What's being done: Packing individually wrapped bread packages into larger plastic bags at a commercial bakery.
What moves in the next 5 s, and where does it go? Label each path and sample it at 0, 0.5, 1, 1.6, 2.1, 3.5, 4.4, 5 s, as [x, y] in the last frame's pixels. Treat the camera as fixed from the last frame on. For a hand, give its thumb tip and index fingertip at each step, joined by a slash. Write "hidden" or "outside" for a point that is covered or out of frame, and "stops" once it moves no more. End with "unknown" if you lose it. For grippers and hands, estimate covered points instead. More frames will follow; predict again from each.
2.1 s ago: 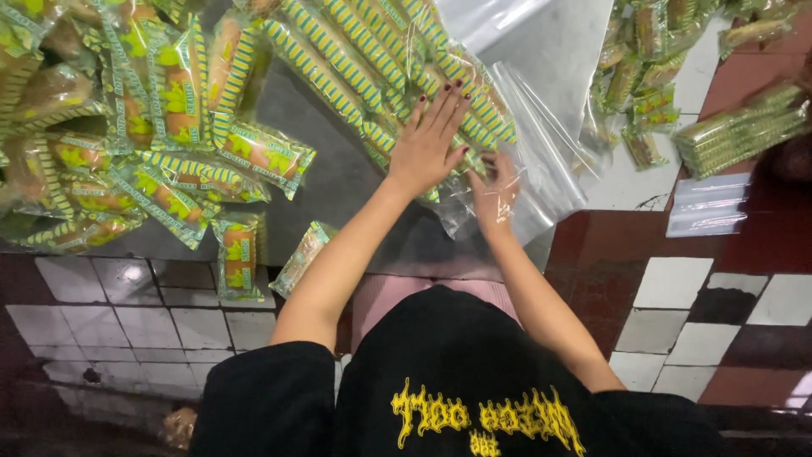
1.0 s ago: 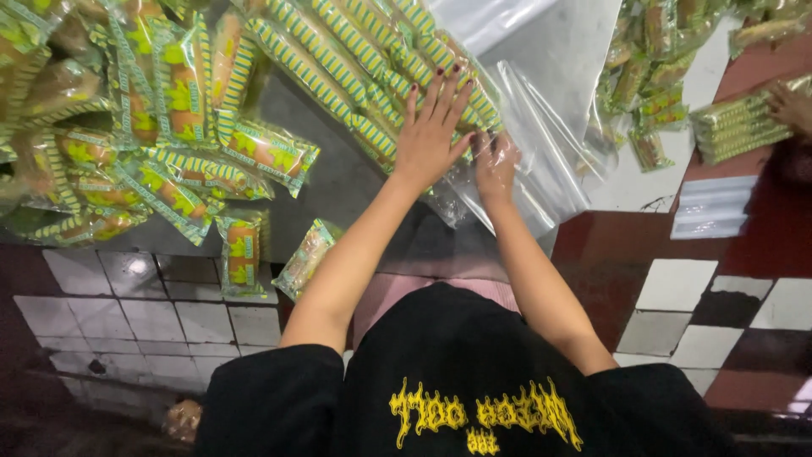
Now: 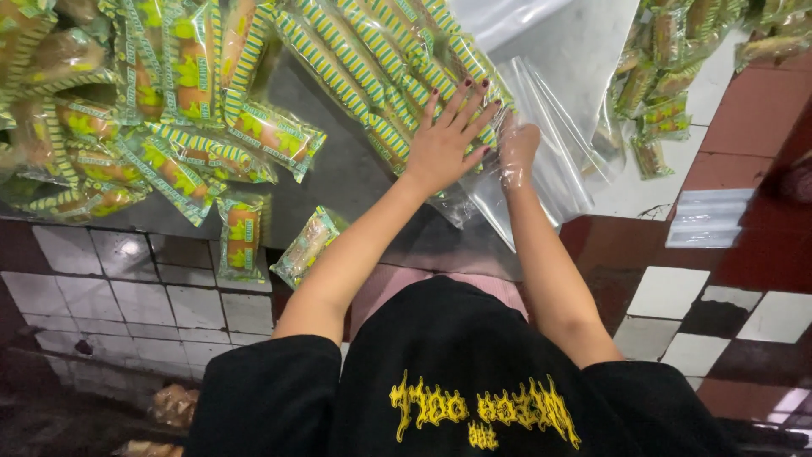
clear bag filled with bread packets: [400, 79] [402, 85] [402, 97] [403, 92] [396, 87] [391, 115] hidden hidden
left hand: [490, 145]/[499, 102] [442, 132]/[427, 99] [400, 149]/[361, 140] [463, 138]/[476, 98] [466, 141]/[476, 97] [411, 211]/[406, 229] [345, 234]/[308, 205] [289, 98]/[196, 47]
right hand: [508, 108]/[516, 139] [493, 172]/[496, 172] [447, 179]/[454, 181] [477, 180]/[485, 175] [457, 168]/[466, 152] [450, 166]/[464, 183] outside [591, 119]/[610, 113]

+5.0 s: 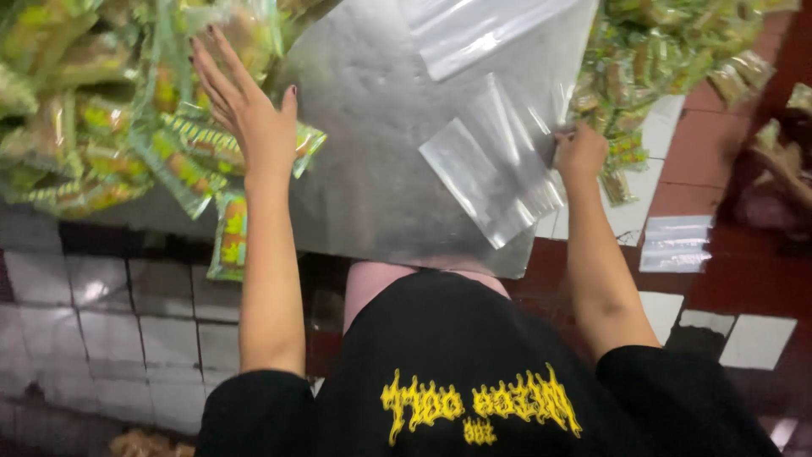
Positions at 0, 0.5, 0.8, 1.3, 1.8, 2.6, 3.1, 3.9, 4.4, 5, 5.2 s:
large clear plastic bag: [514, 152] [479, 154] [459, 163] [459, 138] [518, 142] [448, 155] [401, 119] [387, 112] [385, 70] stops
green striped bread packet: hidden hidden hidden hidden hidden hidden hidden outside [399, 19] [399, 20] outside
left hand: [295, 92]/[223, 36] [455, 168]/[460, 168] [461, 173]/[450, 150] [443, 173]/[420, 131] [535, 288]/[567, 272] [409, 115]/[432, 104] [316, 75]/[312, 61] [309, 7]/outside [402, 87]/[419, 53] [373, 82]/[352, 14] [252, 11]/outside
right hand: [555, 131]/[571, 126] [458, 181]/[475, 175] [457, 183]/[470, 175] [481, 151]/[500, 141] [450, 97]/[525, 20] [391, 148]/[421, 77] [468, 247]/[457, 216] [403, 158]/[395, 146] [448, 93]/[419, 113] [450, 69]/[428, 88] [452, 75]/[435, 74]

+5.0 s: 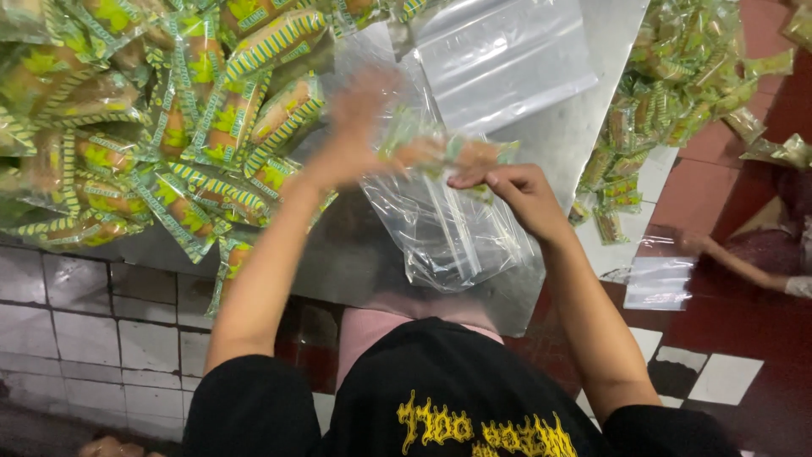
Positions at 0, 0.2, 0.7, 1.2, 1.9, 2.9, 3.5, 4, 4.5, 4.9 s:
large clear plastic bag: [431, 184] [431, 184] [431, 184] [431, 184] [431, 184] [449, 221] [470, 225] [418, 204] [395, 179] [387, 187]
green striped bread packet: [450, 152] [485, 136] [508, 150] [508, 150] [508, 150] [623, 200] [555, 242] [479, 248] [470, 237] [480, 281]
green striped bread packet: [273, 44] [290, 39] [444, 165] [471, 158] [429, 147] [594, 201] [529, 248] [453, 239] [450, 225] [452, 255]
green striped bread packet: [285, 117] [285, 117] [285, 117] [285, 117] [445, 217] [581, 235] [557, 318] [476, 273] [458, 264] [467, 294]
left hand: [401, 159]/[387, 95] [280, 68]/[255, 18] [390, 156]/[420, 140] [394, 137]/[396, 93] [419, 223]/[431, 169] [498, 296]/[494, 281] [443, 275]/[493, 223] [396, 270]/[426, 224] [377, 254]/[397, 217] [379, 253]/[364, 207]
right hand: [487, 177]/[462, 186] [489, 184]/[471, 178] [509, 225]/[482, 229] [502, 198]/[483, 197] [454, 246]/[446, 234] [582, 263]/[595, 247] [555, 312]/[558, 290] [505, 272]/[504, 258] [478, 275]/[479, 263] [481, 291]/[488, 288]

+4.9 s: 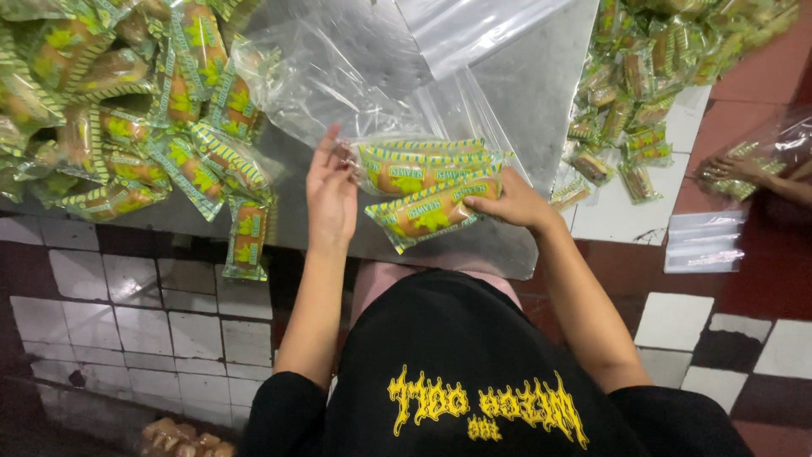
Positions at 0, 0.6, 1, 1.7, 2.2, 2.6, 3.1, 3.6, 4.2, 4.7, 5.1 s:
large clear plastic bag: [336, 83] [336, 94] [372, 88] [460, 130] [536, 119] [448, 130] [413, 152] [414, 147] [411, 147] [404, 140] [407, 131]
green striped bread packet: [425, 152] [432, 123] [476, 145] [501, 110] [575, 43] [482, 83] [441, 107] [449, 111] [453, 116] [436, 99] [423, 76]
green striped bread packet: [425, 169] [425, 136] [445, 121] [463, 101] [531, 37] [452, 66] [411, 104] [418, 100] [416, 104] [408, 101] [399, 94]
green striped bread packet: [431, 190] [421, 152] [414, 127] [433, 117] [500, 44] [416, 83] [387, 118] [388, 128] [387, 133] [384, 131] [380, 115]
left hand: [352, 171]/[334, 128] [395, 185]/[390, 196] [422, 158]/[415, 127] [557, 252]/[560, 249] [476, 283]/[489, 229] [368, 151]/[347, 125] [430, 150]/[404, 106] [455, 150]/[469, 123] [454, 146]/[468, 123] [477, 163]/[478, 158] [440, 158]/[421, 132]
right hand: [454, 198]/[464, 198] [432, 171]/[445, 175] [411, 213]/[418, 184] [450, 177]/[449, 177] [460, 97]/[468, 89] [440, 167]/[420, 138] [410, 191]/[407, 174] [426, 196]/[428, 193] [429, 196]/[415, 189] [463, 205]/[459, 171] [457, 174]/[451, 153]

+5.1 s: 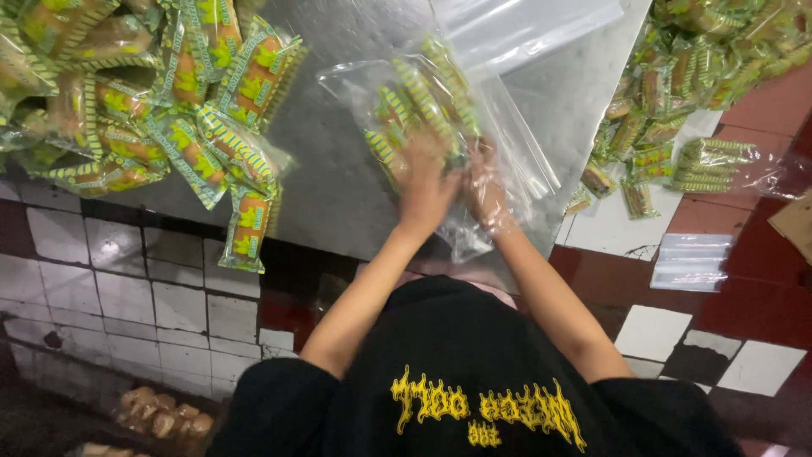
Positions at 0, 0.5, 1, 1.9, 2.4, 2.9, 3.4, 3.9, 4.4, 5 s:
large clear plastic bag: [425, 140] [419, 135] [416, 131] [418, 112] [426, 104] [437, 109] [432, 112] [431, 103] [425, 112] [423, 126]
green striped bread packet: [450, 86] [439, 48] stops
green striped bread packet: [422, 102] [412, 61] [412, 61] [412, 61] [412, 61] [412, 61] [412, 61] [412, 61] [407, 58] [422, 82]
green striped bread packet: [400, 121] [400, 117] [400, 117] [383, 88] [384, 77] [395, 87] [395, 87] [395, 87] [395, 87] [390, 117]
green striped bread packet: [258, 74] [258, 74] [258, 74] [258, 74] [258, 74] [306, 58] [634, 248] [488, 152] [433, 125] [426, 120]
left hand: [457, 171]/[441, 143] [407, 162]/[371, 150] [410, 160]/[379, 150] [379, 121]/[343, 109] [390, 94]/[335, 77] [317, 115]/[285, 78] [499, 238]/[515, 226] [498, 211]/[515, 188] [380, 36]/[375, 11] [409, 85]/[399, 29]
right hand: [468, 183]/[465, 161] [448, 166]/[450, 156] [418, 180]/[421, 155] [406, 144]/[420, 124] [422, 147]/[415, 107] [516, 247]/[519, 245] [627, 285]/[665, 267] [485, 190]/[507, 173] [443, 160]/[451, 145] [437, 159]/[454, 128]

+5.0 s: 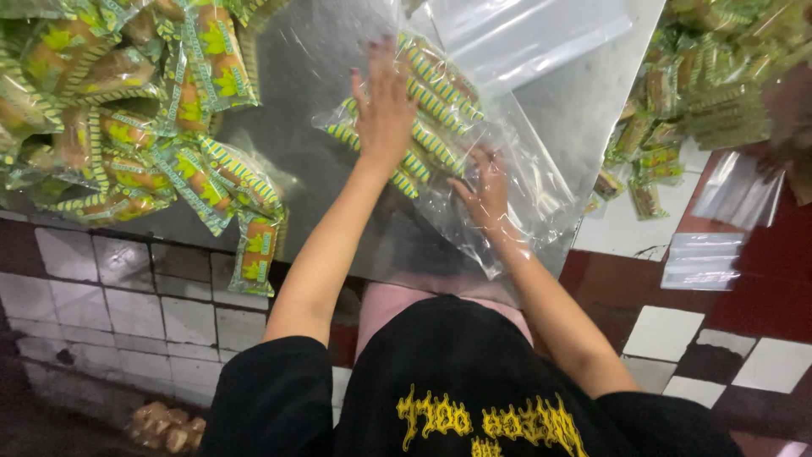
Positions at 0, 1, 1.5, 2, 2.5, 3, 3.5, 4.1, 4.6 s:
large clear plastic bag: [431, 146] [430, 134] [433, 150] [444, 167] stops
green striped bread packet: [444, 76] [430, 60] [439, 80] [447, 91] stops
green striped bread packet: [429, 102] [404, 84] [416, 99] [428, 111] stops
green striped bread packet: [400, 146] [366, 122] [371, 130] [393, 151] stops
green striped bread packet: [434, 142] [379, 100] [391, 110] [407, 128] stops
green striped bread packet: [241, 175] [241, 175] [241, 175] [283, 153] [521, 258] [456, 240] [468, 279] [493, 241] [508, 240]
green striped bread packet: [256, 253] [256, 253] [256, 253] [256, 253] [256, 253] [256, 253] [256, 253] [256, 253] [431, 224]
left hand: [416, 104]/[404, 50] [455, 120]/[458, 74] [445, 131]/[447, 87] [307, 172]/[256, 150] [458, 257]/[494, 241] [422, 247]/[437, 213] [434, 269]/[462, 241] [361, 203]/[334, 164] [418, 233]/[433, 195]
right hand: [445, 177]/[462, 145] [444, 121]/[461, 98] [444, 148]/[455, 123] [533, 289]/[529, 287] [667, 308]/[604, 208] [656, 286]/[578, 214] [617, 332]/[534, 349] [518, 258]/[493, 266] [493, 258]/[463, 263]

